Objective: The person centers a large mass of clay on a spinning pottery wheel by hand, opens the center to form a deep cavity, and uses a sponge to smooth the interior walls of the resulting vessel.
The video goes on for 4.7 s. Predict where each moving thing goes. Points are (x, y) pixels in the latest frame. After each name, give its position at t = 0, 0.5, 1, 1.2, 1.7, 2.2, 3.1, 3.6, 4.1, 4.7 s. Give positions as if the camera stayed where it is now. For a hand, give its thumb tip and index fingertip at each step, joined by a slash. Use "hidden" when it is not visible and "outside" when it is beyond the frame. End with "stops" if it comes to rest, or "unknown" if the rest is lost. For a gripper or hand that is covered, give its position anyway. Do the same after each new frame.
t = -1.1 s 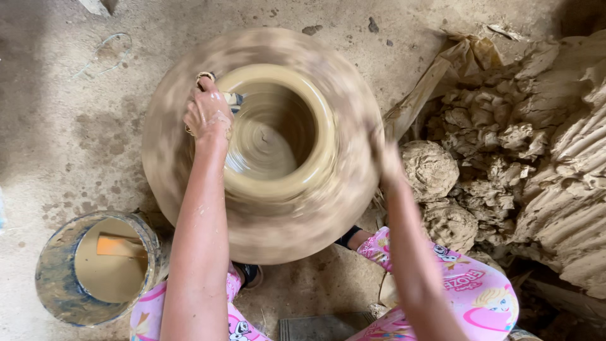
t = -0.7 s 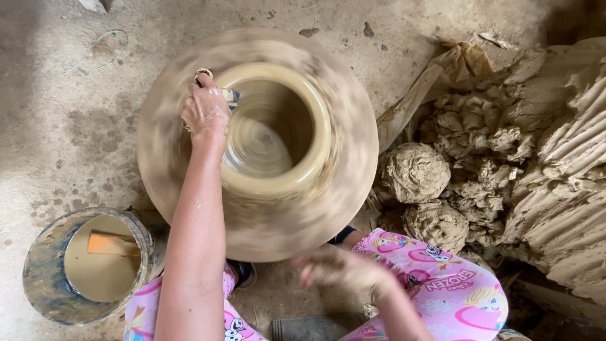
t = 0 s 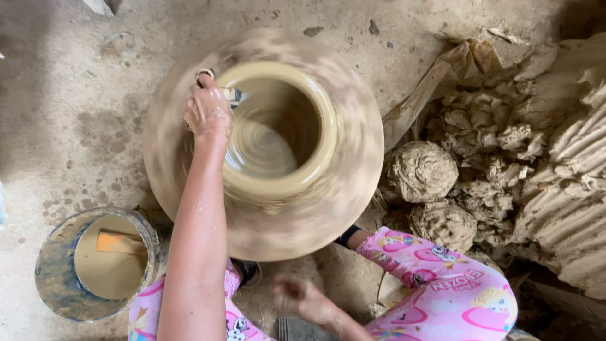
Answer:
blue and cream cloth sponge: (227, 96) (222, 91) (220, 91) (221, 88) (216, 88) (216, 84) (213, 84) (206, 79) (205, 76) (196, 79)
round pottery wheel: (263, 146) (261, 145) (260, 146) (262, 142) (261, 148) (263, 144) (263, 150) (258, 144) (261, 147) (277, 136)
wet clay pot: (270, 131) (265, 129) (265, 130) (267, 128) (264, 129) (264, 125) (266, 128) (263, 125) stops
left hand: (216, 96)/(202, 80) (212, 94)/(199, 79) (210, 92)/(196, 80) (210, 93)/(196, 78) (206, 89)/(194, 79) (207, 92)/(193, 77) (206, 93)/(189, 78) (201, 90)/(183, 74) (198, 90)/(179, 72) (194, 89)/(178, 79)
right hand: (291, 282)/(281, 261) (385, 74)/(376, 75) (357, 192)/(327, 196) (383, 82)/(375, 90) (324, 242)/(311, 230) (343, 198)/(348, 202) (286, 285)/(281, 262) (401, 92)/(383, 101) (279, 301)/(272, 275) (282, 305)/(271, 277)

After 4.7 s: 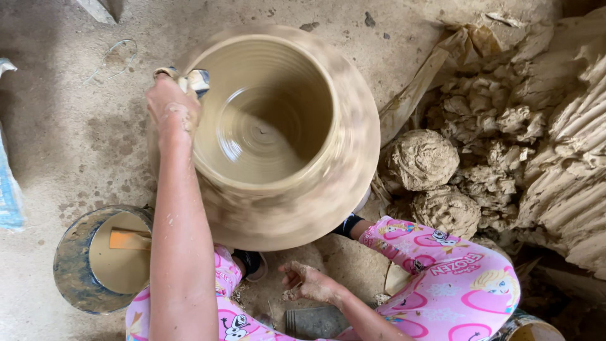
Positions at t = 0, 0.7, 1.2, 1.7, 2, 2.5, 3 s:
blue and cream cloth sponge: (193, 81) (191, 81) (202, 110) (202, 95) (202, 101) stops
wet clay pot: (259, 117) (260, 110) (248, 106) (261, 104) stops
left hand: (192, 91)/(176, 83) (184, 92)/(175, 86) (190, 99)/(169, 107) (189, 100)/(174, 99) (190, 105)/(180, 104) (189, 107)/(175, 103) (191, 107)/(181, 107)

